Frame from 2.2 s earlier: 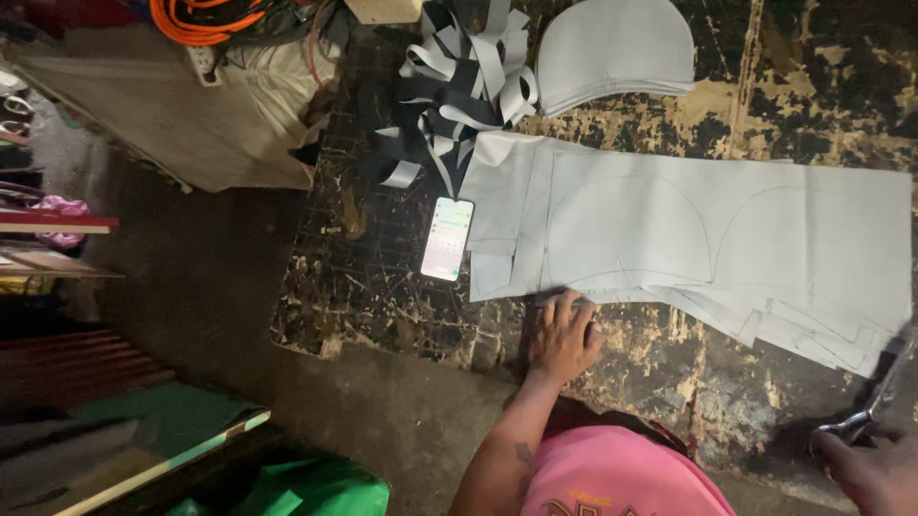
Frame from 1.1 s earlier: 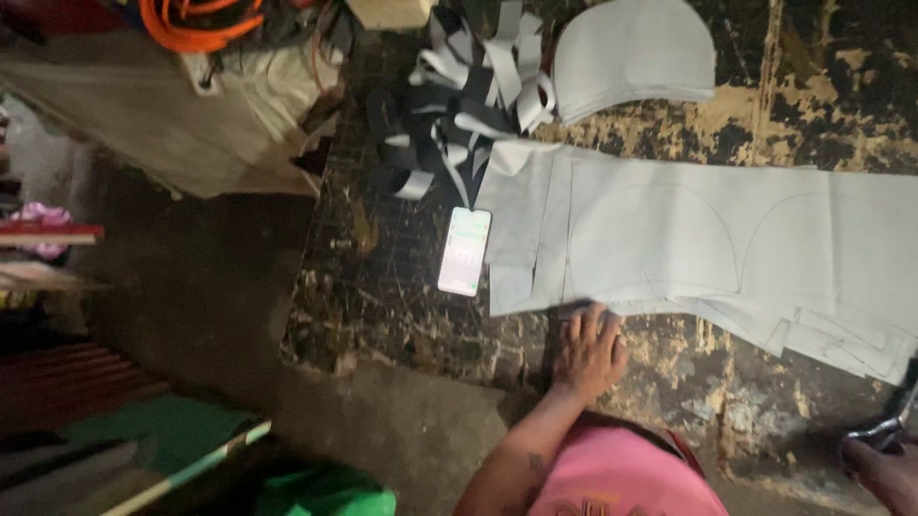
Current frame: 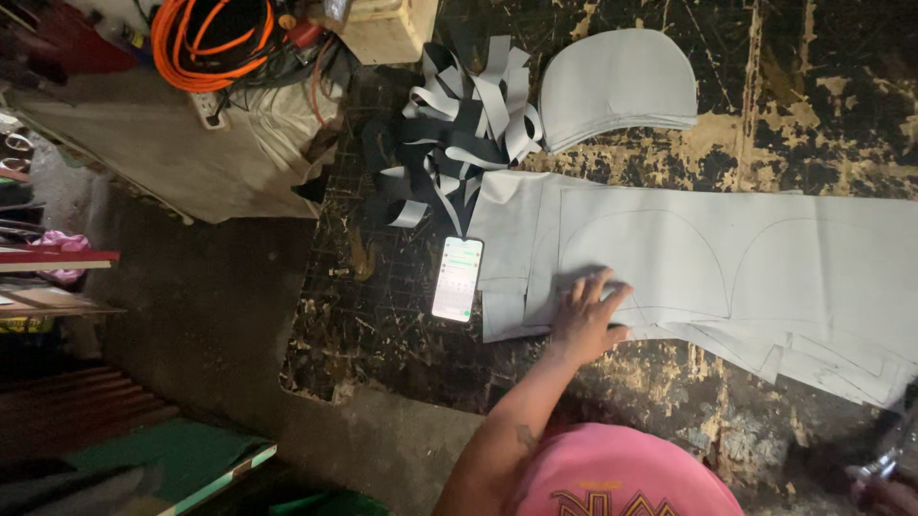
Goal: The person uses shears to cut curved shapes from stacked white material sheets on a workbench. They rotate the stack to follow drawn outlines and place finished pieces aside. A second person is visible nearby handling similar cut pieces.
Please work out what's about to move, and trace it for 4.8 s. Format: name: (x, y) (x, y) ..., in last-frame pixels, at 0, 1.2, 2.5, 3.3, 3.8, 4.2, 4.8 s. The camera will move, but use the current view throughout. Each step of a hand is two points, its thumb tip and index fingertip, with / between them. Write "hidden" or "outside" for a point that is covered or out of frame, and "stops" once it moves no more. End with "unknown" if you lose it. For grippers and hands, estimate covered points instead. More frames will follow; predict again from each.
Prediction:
large metal shears: (889, 462) (707, 349) (685, 406) (816, 470) (793, 455) (786, 464) (825, 483)
white sheet with drawn outlines: (739, 269) (739, 269) (739, 269) (739, 269) (737, 288) (737, 290) (697, 267)
left hand: (628, 333)/(630, 287) (714, 376)/(706, 343) (697, 416)/(693, 380) (612, 355)/(639, 297) (601, 326)/(618, 297) (684, 345)/(706, 313) (662, 292)/(684, 286)
right hand: (807, 437)/(835, 448) (676, 423)/(699, 368) (698, 455)/(703, 424) (737, 494)/(763, 464) (728, 501)/(755, 470) (731, 504)/(754, 480) (762, 499)/(783, 467)

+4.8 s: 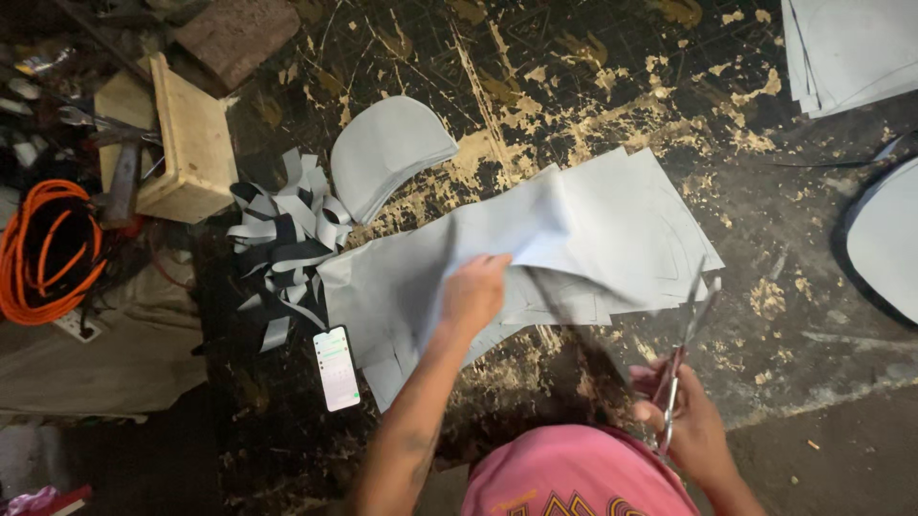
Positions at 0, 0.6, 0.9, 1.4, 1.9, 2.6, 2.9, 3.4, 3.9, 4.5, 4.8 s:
large metal shears: (676, 364) (653, 352) (641, 359) (639, 324) (632, 326) (607, 220) (598, 190) (585, 351) (588, 340) (579, 320) (578, 321)
white sheet with drawn outlines: (502, 247) (503, 290) (499, 286) (514, 267) (510, 294) (530, 281) (487, 268) (479, 211) (480, 210) (466, 206) (465, 210)
left hand: (493, 278)/(508, 264) (520, 360)/(508, 350) (512, 328)/(506, 327) (521, 319)/(525, 314) (522, 351)/(530, 343) (495, 356)/(537, 330) (512, 299)/(528, 271) (509, 291)/(526, 267) (502, 292)/(525, 268) (488, 293)/(504, 264) (487, 296)/(497, 266)
right hand: (636, 406)/(651, 368) (625, 387)/(638, 364) (617, 405)/(633, 382) (609, 368)/(616, 338) (611, 366)/(605, 343) (556, 301)/(576, 279) (561, 291)/(570, 262) (595, 457)/(558, 351) (591, 442)/(563, 350) (563, 408)/(563, 354) (562, 411)/(562, 358)

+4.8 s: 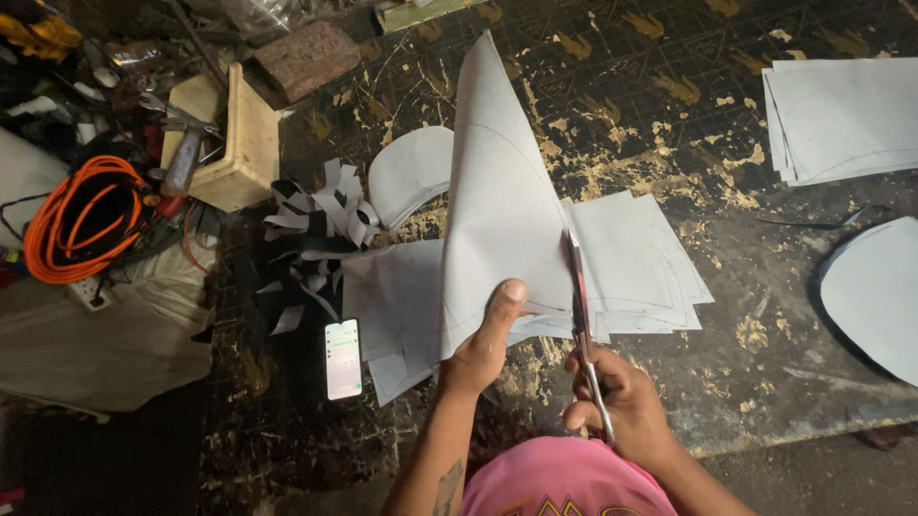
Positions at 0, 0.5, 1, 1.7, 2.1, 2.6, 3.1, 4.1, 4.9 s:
large metal shears: (584, 338) (606, 333) (598, 330) (609, 323) (606, 322) (600, 325) (595, 332) (618, 342) (598, 346)
white sheet with drawn outlines: (502, 218) (540, 252) (531, 246) (543, 277) (542, 279) (524, 278) (499, 274) (521, 262) (500, 255)
left hand: (512, 291)/(520, 274) (543, 324)/(543, 304) (522, 314)/(529, 281) (525, 344)/(526, 310) (521, 349)/(525, 319) (493, 342)/(492, 306) (454, 333)/(463, 283) (490, 344)/(486, 307) (440, 324)/(438, 288)
right hand: (563, 418)/(566, 373) (598, 421)/(574, 345) (579, 408)/(578, 360) (599, 416)/(582, 347) (590, 412)/(582, 351) (577, 409)/(582, 362) (572, 418)/(580, 369) (602, 433)/(585, 354) (573, 435)/(581, 373)

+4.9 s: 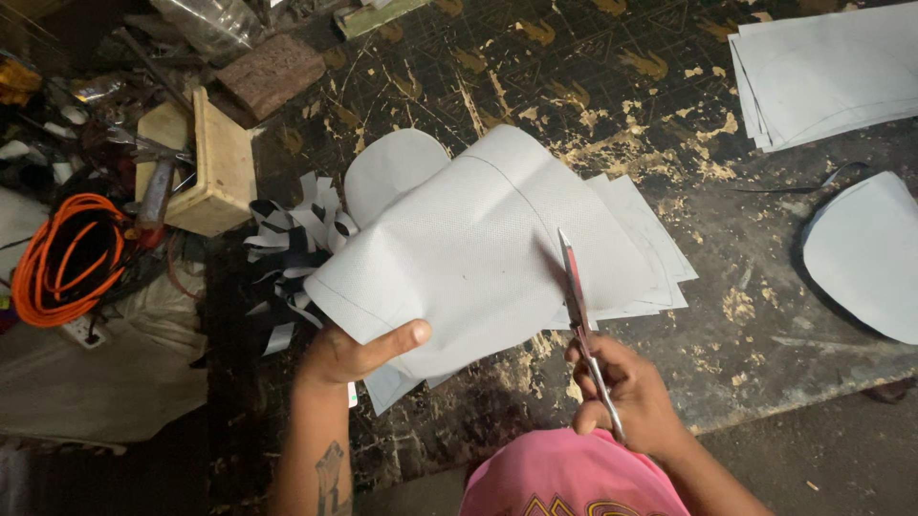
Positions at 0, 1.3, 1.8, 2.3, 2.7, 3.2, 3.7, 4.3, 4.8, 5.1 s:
large metal shears: (584, 335) (593, 352) (590, 345) (582, 344) (593, 356) (605, 366) (598, 356) (584, 357) (587, 367) (589, 368)
white sheet with drawn outlines: (473, 255) (483, 279) (471, 258) (463, 257) (475, 258) (493, 281) (481, 270) (472, 256) (506, 273) (515, 278)
left hand: (419, 331)/(415, 294) (414, 327)/(424, 284) (404, 315)/(412, 270) (392, 312)/(404, 265) (367, 291)/(372, 231) (406, 331)/(403, 233) (393, 326)/(390, 226) (366, 318)/(379, 218) (425, 309)/(432, 235) (427, 310)/(437, 227)
right hand: (565, 428)/(570, 364) (598, 451)/(573, 361) (571, 434)/(574, 369) (566, 438)/(571, 378) (574, 437)/(579, 378) (598, 459)/(581, 360) (590, 447)/(582, 373) (575, 445)/(579, 385) (600, 471)/(572, 384) (590, 474)/(573, 378)

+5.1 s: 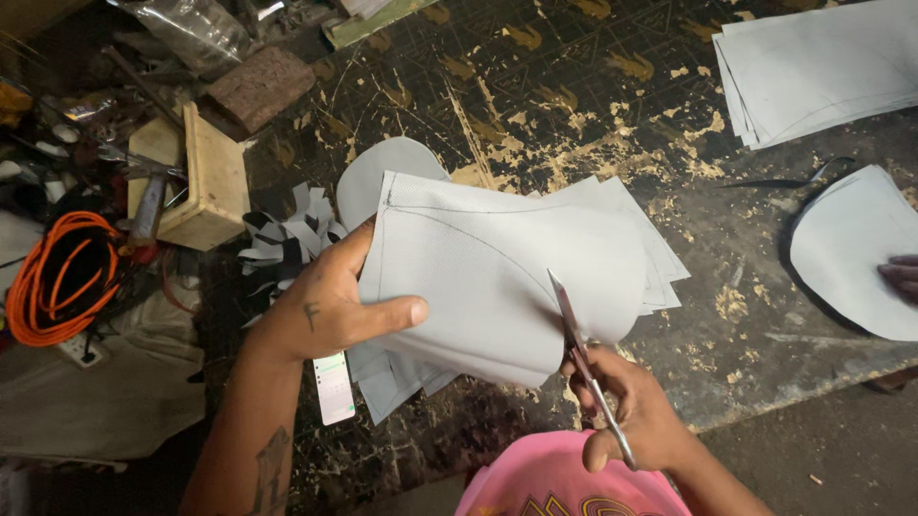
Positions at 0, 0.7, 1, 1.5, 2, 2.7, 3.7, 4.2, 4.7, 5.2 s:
large metal shears: (581, 364) (575, 366) (570, 365) (565, 373) (575, 373) (565, 375) (567, 378) (562, 376) (601, 361) (597, 378)
white sheet with drawn outlines: (505, 275) (494, 274) (486, 278) (496, 281) (524, 291) (520, 301) (535, 332) (533, 336) (530, 366) (530, 366)
rounded white cut piece: hidden hidden hidden hidden hidden hidden hidden hidden (470, 246) (482, 321)
left hand: (418, 308)/(427, 227) (408, 311)/(427, 229) (404, 313)/(426, 230) (428, 305)/(451, 241) (466, 315)/(458, 224) (454, 321)/(466, 228) (486, 355)/(517, 266) (480, 362)/(512, 274) (400, 265)/(388, 244) (471, 372)/(482, 373)
right hand: (585, 469)/(566, 375) (588, 457)/(571, 387) (577, 455)/(571, 390) (584, 469)/(571, 397) (583, 478)/(569, 399) (583, 469)/(569, 408) (582, 472)/(562, 402) (576, 470)/(572, 415) (599, 442)/(596, 402) (596, 443)/(597, 413)

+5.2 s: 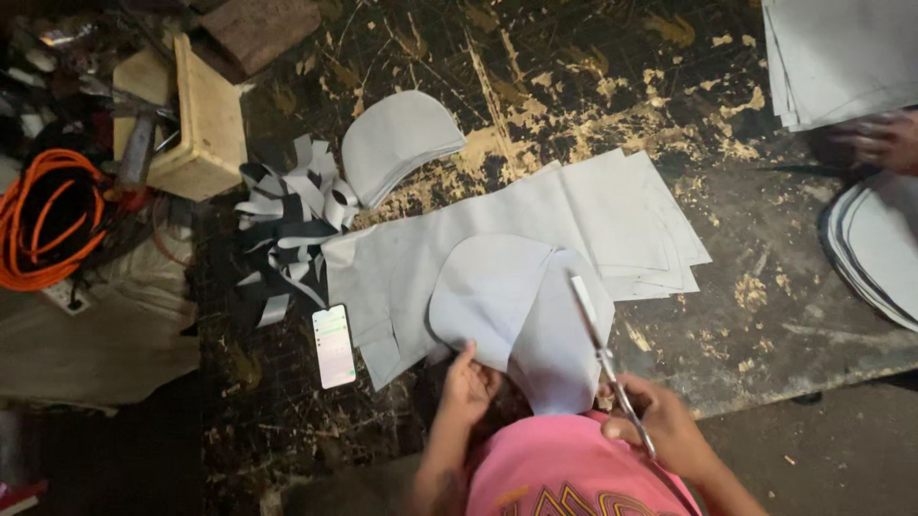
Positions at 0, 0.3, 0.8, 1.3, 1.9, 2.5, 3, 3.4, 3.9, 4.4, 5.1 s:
large metal shears: (605, 361) (596, 367) (608, 367) (604, 360) (603, 352) (626, 349) (637, 368) (632, 377) (621, 364) (620, 352) (624, 365)
rounded white cut piece: (488, 294) (507, 296) (476, 257) (501, 261) (496, 257) (518, 272) (517, 286) (525, 299) (520, 308) (517, 310) (529, 324)
left hand: (473, 344)/(483, 346) (508, 324)/(510, 312) (549, 294)/(552, 297) (547, 298)/(551, 303) (548, 297)/(551, 308) (464, 287)/(462, 276) (501, 353)/(495, 280) (510, 365)/(513, 331) (512, 373)/(518, 354) (518, 377)/(523, 352) (491, 367)/(496, 351)
right hand: (600, 426)/(602, 395) (591, 428)/(593, 399) (604, 453)/(588, 376) (608, 453)/(591, 376) (595, 439)/(596, 388) (616, 440)/(617, 383) (632, 466)/(612, 369) (631, 473)/(607, 369) (622, 462)/(604, 376) (606, 442)/(606, 380) (618, 467)/(613, 389)

